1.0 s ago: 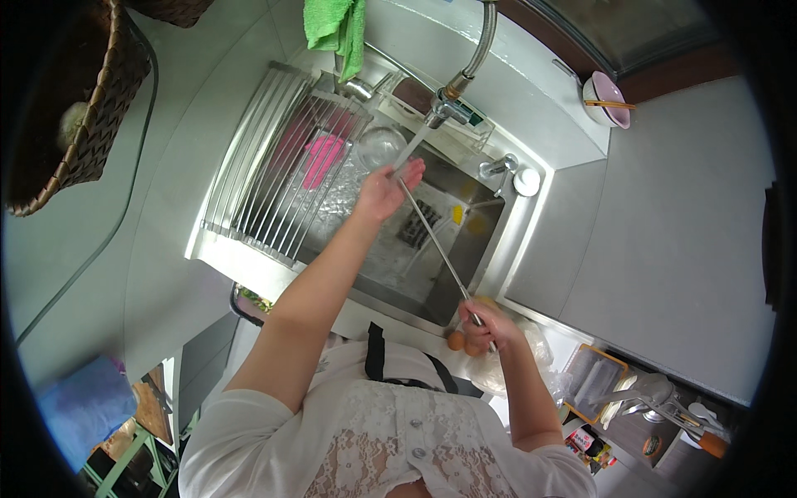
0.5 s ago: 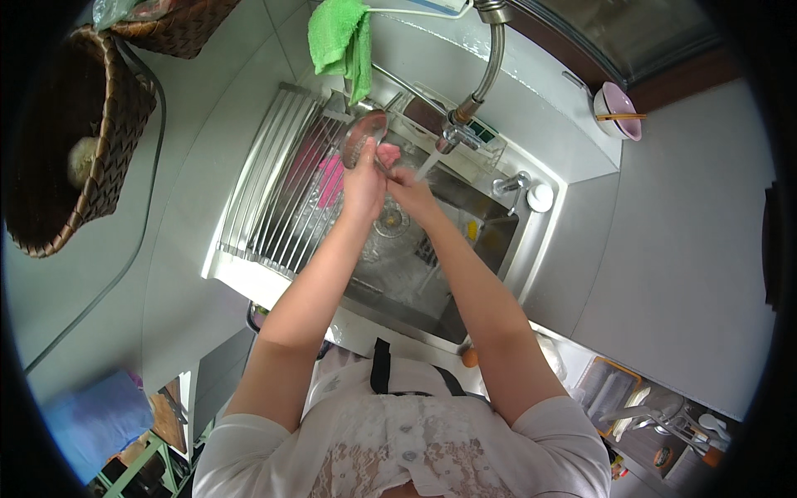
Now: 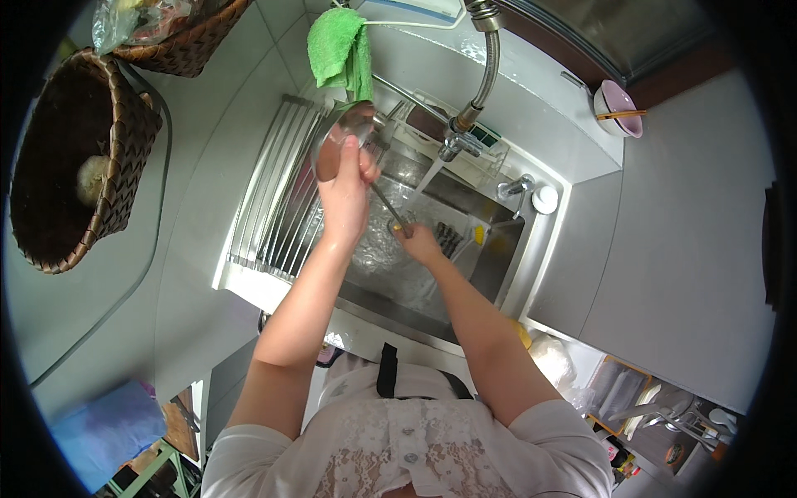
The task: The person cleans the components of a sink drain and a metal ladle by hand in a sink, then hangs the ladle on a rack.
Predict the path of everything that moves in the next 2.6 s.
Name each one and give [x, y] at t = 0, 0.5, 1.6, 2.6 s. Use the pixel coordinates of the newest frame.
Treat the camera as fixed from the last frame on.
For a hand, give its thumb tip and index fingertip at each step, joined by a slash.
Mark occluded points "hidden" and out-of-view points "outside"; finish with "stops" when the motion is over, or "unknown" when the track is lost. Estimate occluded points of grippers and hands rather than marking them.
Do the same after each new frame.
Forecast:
long-handled metal ladle: [361, 168] [277, 209] [317, 199] [469, 337]
round metal drain strainer: [400, 228] hidden [394, 234] [409, 330]
left hand: [354, 138]/[361, 150] [261, 183]/[267, 154] [297, 158]/[307, 194] [469, 338]/[463, 332]
right hand: [397, 233]/[405, 240] [380, 205]/[386, 197] [392, 250]/[394, 230] [465, 403]/[475, 402]

